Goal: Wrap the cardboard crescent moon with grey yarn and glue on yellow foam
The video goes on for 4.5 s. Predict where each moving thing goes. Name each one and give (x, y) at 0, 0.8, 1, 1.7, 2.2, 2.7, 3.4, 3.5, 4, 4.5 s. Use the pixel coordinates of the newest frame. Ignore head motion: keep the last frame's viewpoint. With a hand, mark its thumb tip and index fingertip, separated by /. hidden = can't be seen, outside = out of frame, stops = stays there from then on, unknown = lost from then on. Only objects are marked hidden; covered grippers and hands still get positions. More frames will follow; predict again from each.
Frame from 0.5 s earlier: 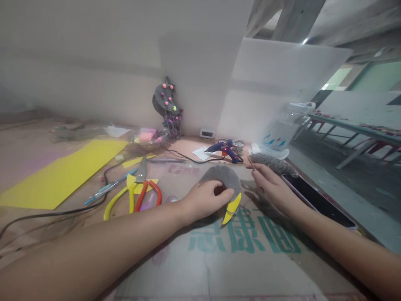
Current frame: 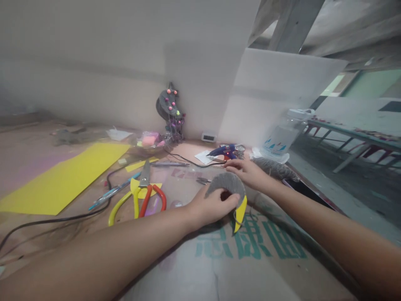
yellow crescent moon wrapped in grey yarn: (232, 183) (233, 180) (232, 176) (220, 164) stops
blue hot glue gun: (223, 151) (225, 152) (241, 146) (271, 187) (265, 191) (264, 194) (264, 194) (264, 194) (265, 192) (267, 190)
left hand: (239, 194)/(239, 197) (239, 189)/(240, 192) (235, 185)/(237, 188) (226, 171)/(225, 173) (222, 170)/(219, 177) (222, 172)/(218, 183) (222, 172)/(218, 185) (222, 173)/(218, 184) (222, 172)/(218, 183) (223, 172)/(219, 181)
right hand: (226, 168)/(224, 168) (222, 159)/(225, 160) (235, 154)/(234, 154) (259, 192)/(253, 195) (254, 198)/(257, 202) (251, 200)/(255, 203) (250, 199)/(257, 203) (251, 199)/(257, 203) (251, 196)/(255, 197) unknown

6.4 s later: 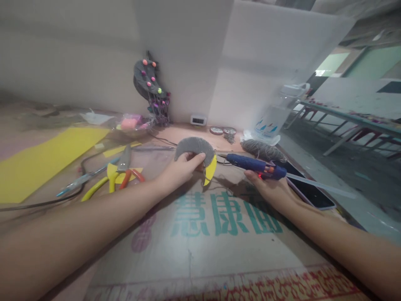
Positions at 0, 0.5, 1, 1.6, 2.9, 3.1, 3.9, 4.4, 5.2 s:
yellow crescent moon wrapped in grey yarn: (202, 145) (207, 153) (211, 158) (209, 153) (207, 158) (208, 158) (208, 160) (208, 159) (206, 155)
blue hot glue gun: (257, 166) (256, 155) (215, 128) (213, 134) stops
left hand: (205, 153)/(202, 160) (211, 162)/(208, 170) (212, 165)/(210, 173) (211, 162)/(206, 172) (217, 167)/(205, 180) (216, 167)/(206, 179) (219, 171)/(199, 185) (217, 169)/(203, 183) (215, 164)/(209, 177)
right hand: (242, 170)/(243, 167) (247, 159)/(247, 169) (214, 135)/(216, 137) (229, 152)/(228, 151) (223, 174)/(217, 167) (223, 175)/(217, 167) (224, 178)/(218, 172) (227, 175)/(216, 170) (223, 172)/(221, 171)

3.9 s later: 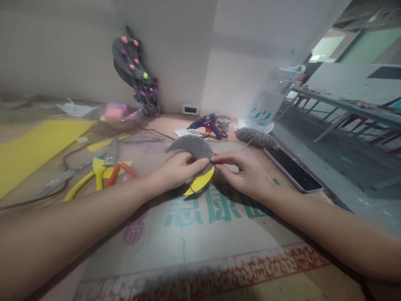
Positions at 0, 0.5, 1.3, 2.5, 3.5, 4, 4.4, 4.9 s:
yellow crescent moon wrapped in grey yarn: (200, 149) (200, 148) (199, 145) (200, 152) (192, 138) (194, 141) (199, 148) (199, 147)
left hand: (212, 160)/(192, 175) (210, 158)/(196, 173) (208, 153)/(202, 167) (214, 165)/(193, 178) (204, 145)/(198, 158) (206, 150)/(201, 160) (210, 157)/(201, 170) (209, 155)/(197, 170)
right hand: (217, 166)/(211, 161) (220, 164)/(209, 160) (216, 160)/(214, 160) (216, 169)/(211, 170) (203, 184)/(203, 183) (218, 155)/(215, 161) (219, 152)/(218, 159) (216, 154)/(210, 155)

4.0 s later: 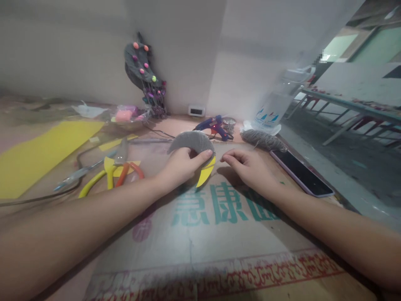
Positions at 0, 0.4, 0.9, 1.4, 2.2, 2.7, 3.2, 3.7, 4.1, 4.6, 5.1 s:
yellow crescent moon wrapped in grey yarn: (201, 142) (206, 149) (206, 148) (213, 148) (213, 142) (214, 142) (215, 140) (215, 141) stops
left hand: (213, 152)/(207, 161) (217, 159)/(207, 171) (216, 157)/(204, 171) (220, 166)/(205, 168) (212, 168)/(218, 155) (214, 168)/(218, 156) (215, 170)/(217, 158) (217, 168)/(218, 157) (216, 170)/(219, 158) (217, 169)/(216, 155) (216, 164)/(214, 152)
right hand: (225, 156)/(221, 163) (226, 154)/(224, 160) (223, 156)/(216, 156) (222, 155)/(227, 167) (224, 155)/(227, 161) (226, 154)/(229, 160) (239, 143)/(235, 137) (228, 153)/(225, 153) (230, 149)/(226, 153) (223, 155)/(230, 167) (222, 157)/(225, 166)

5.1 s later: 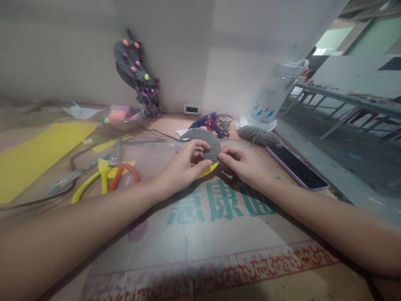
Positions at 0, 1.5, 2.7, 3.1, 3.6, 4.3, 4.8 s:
left hand: (211, 161)/(208, 150) (207, 151)/(199, 161) stops
right hand: (217, 154)/(220, 163) (223, 148)/(219, 150) (223, 160)/(222, 158) (226, 160)/(228, 154) (226, 167)/(230, 163) (227, 161)/(222, 164) (217, 156)/(219, 162)

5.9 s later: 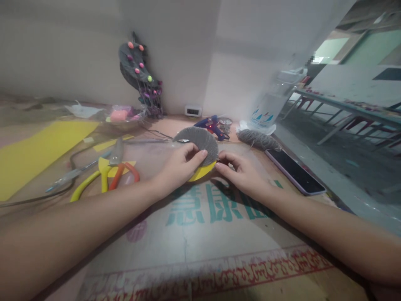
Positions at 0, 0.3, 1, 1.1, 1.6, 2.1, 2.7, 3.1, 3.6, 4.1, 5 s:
yellow crescent moon wrapped in grey yarn: (206, 142) (209, 144) (209, 146) (207, 145) (203, 141) (203, 140) (205, 144) (206, 143) (205, 142) (206, 143) (195, 137)
left hand: (208, 152)/(201, 160) (210, 154)/(203, 162) (211, 156)/(201, 166) (210, 155)/(201, 164) (205, 149)/(198, 159) (205, 147)/(198, 158) (213, 156)/(201, 168) (211, 155)/(198, 169) (209, 147)/(199, 165) (203, 153)/(200, 165) (194, 141)/(192, 155)
right hand: (214, 165)/(213, 166) (215, 166)/(214, 165) (216, 163)/(218, 166) (215, 164)/(215, 166) (235, 142)/(232, 143) (212, 167)/(209, 171) (214, 162)/(217, 171) (214, 163)/(218, 172) (214, 165)/(216, 173) (214, 164)/(217, 172) (206, 179)/(200, 175)

